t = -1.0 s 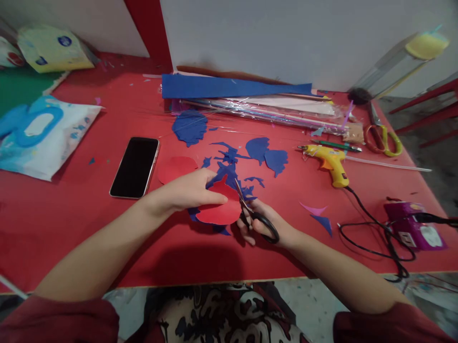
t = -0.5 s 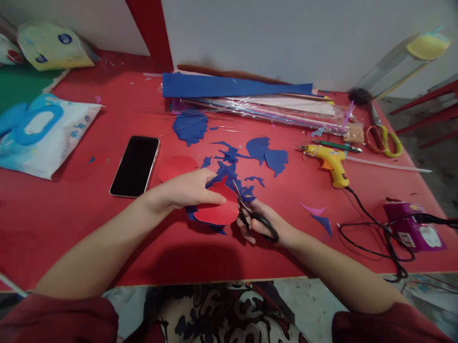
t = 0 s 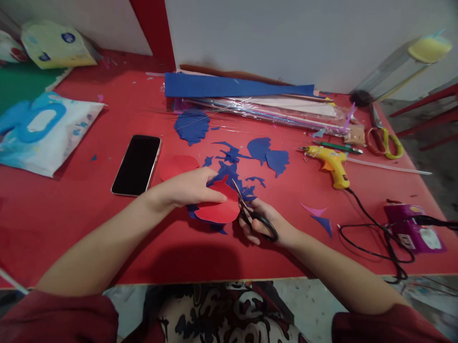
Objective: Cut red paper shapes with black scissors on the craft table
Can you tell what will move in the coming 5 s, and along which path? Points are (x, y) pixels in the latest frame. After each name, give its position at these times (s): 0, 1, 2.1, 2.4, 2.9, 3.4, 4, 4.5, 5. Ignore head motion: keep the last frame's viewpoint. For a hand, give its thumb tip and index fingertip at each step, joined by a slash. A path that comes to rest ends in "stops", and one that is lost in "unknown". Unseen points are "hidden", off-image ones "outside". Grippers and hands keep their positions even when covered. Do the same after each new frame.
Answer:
black scissors: (253, 214) (284, 194) (284, 183) (280, 184) (270, 187) (260, 200) stops
red scalloped paper template: (220, 206) (227, 214) (249, 190) (247, 191) (239, 190) (212, 160) (224, 175) (229, 182) (232, 183)
blue paper piece: (223, 178) (237, 191) (245, 173) (237, 175) (235, 174) (208, 147) (221, 158) (226, 162) (228, 163)
left hand: (225, 198)/(225, 196) (232, 206)/(240, 177) (239, 193)/(236, 188) (252, 198)/(250, 183) (246, 186)/(241, 177) (217, 156)/(214, 152) (228, 168)/(227, 160) (234, 174)/(231, 169) (236, 175)/(233, 171)
right hand: (253, 224)/(243, 215) (262, 193)/(282, 184) (262, 186)/(279, 176) (259, 187)/(277, 177) (250, 190)/(267, 180) (265, 208)/(250, 197) (258, 210)/(244, 202) (261, 208)/(247, 202) (263, 209)/(246, 202)

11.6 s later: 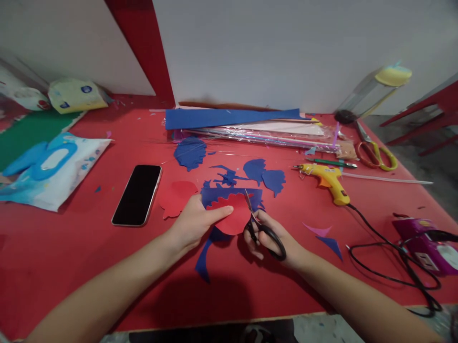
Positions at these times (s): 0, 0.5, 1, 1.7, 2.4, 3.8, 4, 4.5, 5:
black scissors: (259, 227) (259, 227) (260, 227) (259, 227) (264, 227) (276, 222) (273, 224) (275, 223) (264, 224)
red scalloped paper template: (231, 213) (232, 213) (233, 214) (232, 215) (221, 197) (236, 234) (235, 235) (236, 232) (216, 201)
blue paper piece: (226, 193) (227, 193) (228, 194) (227, 194) (209, 181) (237, 212) (237, 214) (234, 211) (211, 179)
left hand: (237, 207)/(233, 199) (238, 209)/(235, 199) (237, 209)/(236, 200) (239, 210)/(236, 202) (226, 191)/(221, 184) (238, 225)/(239, 215) (238, 225)/(237, 227) (238, 217)/(236, 222) (217, 190)/(213, 191)
right hand: (260, 234)/(255, 233) (263, 236)/(253, 231) (263, 234)/(253, 230) (260, 234)/(245, 227) (259, 243)/(247, 214) (249, 228)/(264, 212) (248, 231)/(262, 214) (250, 227)/(263, 212) (249, 238)/(248, 214)

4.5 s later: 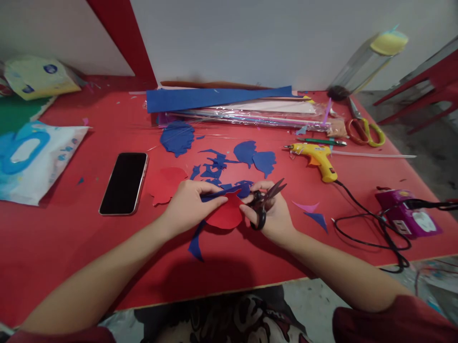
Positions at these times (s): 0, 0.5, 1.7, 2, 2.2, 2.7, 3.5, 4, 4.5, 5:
black scissors: (263, 201) (252, 202) (245, 212) (244, 213) (245, 213) (244, 213) (252, 194) (263, 188) (273, 181) (258, 195)
red scalloped paper template: (225, 212) (203, 184) (214, 210) (214, 211) (215, 212) (216, 210) (212, 185) (224, 198) (223, 195) (226, 203)
blue paper piece: (223, 192) (197, 161) (215, 184) (215, 186) (215, 186) (215, 185) (210, 160) (219, 179) (217, 175) (219, 184)
left hand: (227, 198)/(226, 203) (204, 173)/(201, 175) (216, 195)/(204, 186) (216, 196)/(204, 189) (217, 196)/(203, 187) (217, 195)/(204, 186) (210, 174)/(196, 165) (219, 188)/(210, 180) (219, 185)/(208, 179) (222, 191)/(209, 188)
right hand: (239, 207)/(252, 192) (236, 216)/(237, 195) (236, 226)/(241, 213) (236, 227)/(241, 214) (236, 227)/(240, 213) (236, 225)/(240, 213) (242, 198)/(244, 192) (248, 193)/(261, 183) (258, 180)/(270, 178) (238, 200)/(250, 192)

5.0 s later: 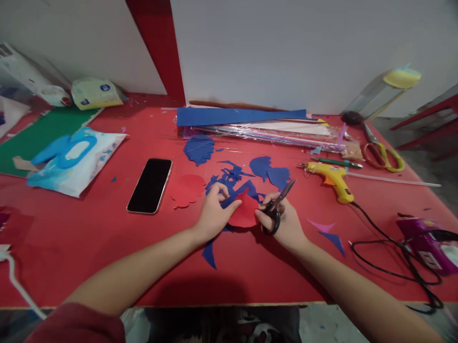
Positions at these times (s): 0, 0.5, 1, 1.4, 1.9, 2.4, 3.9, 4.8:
black scissors: (275, 207) (273, 206) (273, 205) (273, 205) (264, 204) (267, 210) (273, 216) (274, 217)
red scalloped paper template: (243, 212) (243, 209) (245, 208) (246, 207) (237, 191) (240, 195) (244, 212) (247, 216)
blue paper piece: (238, 193) (239, 191) (241, 189) (243, 187) (221, 183) (219, 187) (225, 199) (226, 203)
left hand: (240, 200)/(228, 196) (238, 199)/(225, 200) (239, 202)/(244, 196) (239, 204)/(246, 193) (230, 189)/(235, 176) (230, 192)/(237, 177) (236, 206)/(247, 196) (238, 210)/(249, 197)
right hand: (255, 210)/(266, 204) (254, 210)/(263, 204) (256, 208)/(258, 201) (255, 209)/(259, 200) (256, 212)/(260, 204) (265, 218)/(264, 212) (272, 226)/(261, 219) (266, 225)/(256, 216)

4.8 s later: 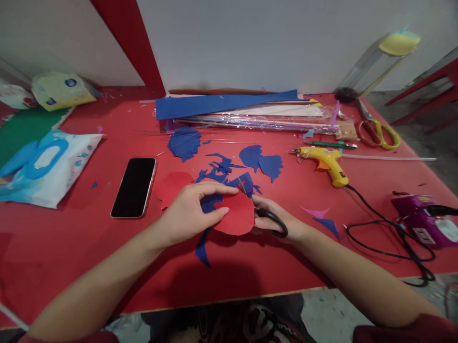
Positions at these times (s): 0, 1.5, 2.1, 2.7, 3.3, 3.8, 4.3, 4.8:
red scalloped paper template: (235, 213) (242, 212) (238, 213) (237, 214) (241, 215) stops
left hand: (224, 208)/(236, 192) (233, 209)/(236, 190) (229, 211)/(233, 193) (227, 210)/(233, 193) (230, 212)/(236, 195) stops
right hand: (253, 223)/(245, 212) (273, 216)/(254, 218) (269, 215)/(257, 221) (267, 216)/(250, 224) (268, 217)/(247, 220) (270, 218)/(250, 222) (269, 214)/(250, 221) (272, 219)/(248, 221)

